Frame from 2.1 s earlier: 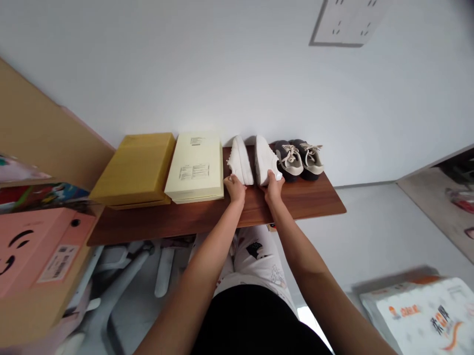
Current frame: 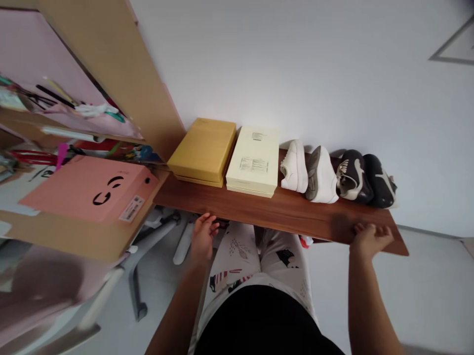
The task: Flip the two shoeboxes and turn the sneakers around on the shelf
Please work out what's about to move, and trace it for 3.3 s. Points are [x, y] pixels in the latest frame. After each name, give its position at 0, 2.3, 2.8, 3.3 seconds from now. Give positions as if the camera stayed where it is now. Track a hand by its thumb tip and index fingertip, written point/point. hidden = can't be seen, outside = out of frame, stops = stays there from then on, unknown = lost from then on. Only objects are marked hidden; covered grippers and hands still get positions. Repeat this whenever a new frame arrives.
mustard yellow shoebox: [204, 151] [192, 144] [201, 145] [202, 145]
left hand: [213, 220]/[209, 217] [160, 146]/[163, 147] [165, 149]/[186, 154] [183, 166]/[188, 167]
right hand: [370, 224]/[384, 225] [205, 167]/[215, 162] unknown

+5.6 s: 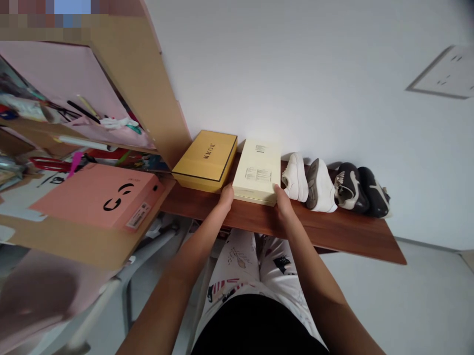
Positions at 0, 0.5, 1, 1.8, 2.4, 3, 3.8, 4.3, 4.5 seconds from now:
cream shoebox: [258, 171] [254, 165] [264, 169] [255, 180] [257, 175] [255, 169] stops
left hand: [236, 183]/[240, 181] [238, 174]/[231, 166] [249, 180]/[249, 174] [228, 193]/[227, 189] [233, 185]/[231, 181] [232, 177]/[230, 173] [302, 197]/[285, 182] [302, 199]/[300, 186] [298, 198]/[299, 189]

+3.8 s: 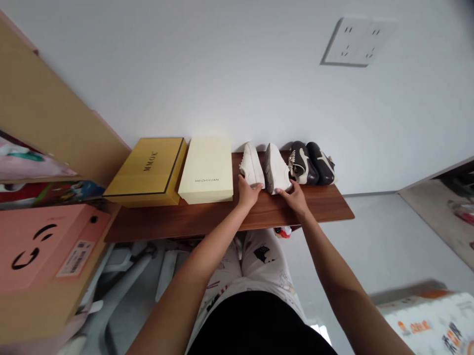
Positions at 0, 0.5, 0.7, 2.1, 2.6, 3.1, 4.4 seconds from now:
left hand: [261, 185]/[243, 174] [262, 188]/[258, 175] [258, 187]/[258, 178] [311, 182]/[302, 174] [310, 185]/[312, 178] unknown
right hand: [277, 189]/[287, 181] [275, 190]/[280, 180] [273, 191]/[276, 181] [324, 176]/[329, 179] [318, 179]/[319, 172] [317, 179]/[318, 173] [218, 240]/[223, 237]

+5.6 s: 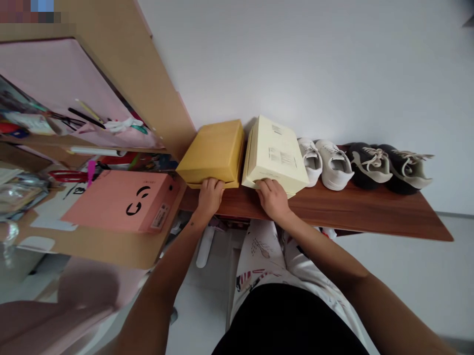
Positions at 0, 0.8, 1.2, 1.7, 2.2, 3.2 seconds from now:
white sneaker: [310, 162] [310, 162] [308, 156] [321, 151] [317, 157] [314, 157]
white sneaker: [334, 165] [334, 165] [337, 159] [346, 162] stops
black sneaker with beige laces: [370, 166] [370, 166] [370, 166] [370, 166] [370, 166] [382, 160]
black sneaker with beige laces: [404, 170] [404, 170] [404, 170] [404, 170] [404, 170] [408, 160]
left hand: [222, 190]/[224, 187] [254, 189]/[250, 177] [325, 173]/[322, 167] [317, 162]/[315, 165] [321, 174]/[307, 163] [389, 184]/[373, 172]
right hand: [259, 189]/[254, 186] [297, 192]/[300, 182] [337, 171]/[346, 171] [356, 173]/[355, 177] [360, 186]/[369, 183] [429, 173]/[427, 176]

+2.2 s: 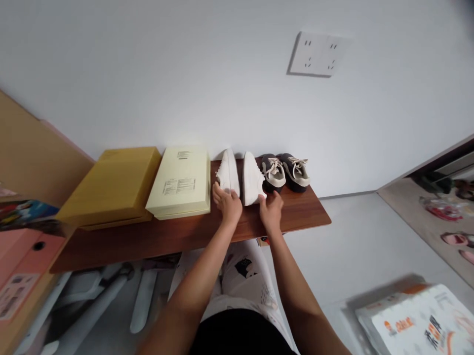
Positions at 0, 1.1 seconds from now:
left hand: [231, 191]/[218, 182] [282, 191]/[273, 181]
right hand: [263, 196]/[273, 191] [309, 175]/[312, 177]

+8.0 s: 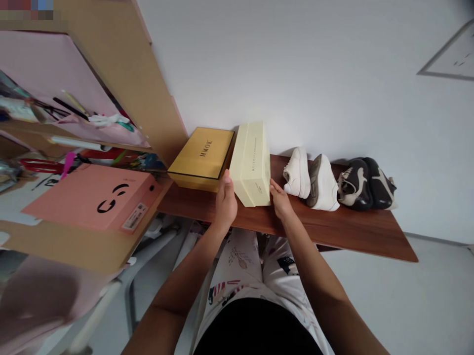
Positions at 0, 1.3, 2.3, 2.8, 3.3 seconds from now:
cream shoebox: [250, 164] [260, 169] stops
left hand: [225, 180]/[228, 170] [233, 189]/[230, 185] [233, 182]/[229, 176] [234, 177]/[229, 173] [307, 196]/[291, 176]

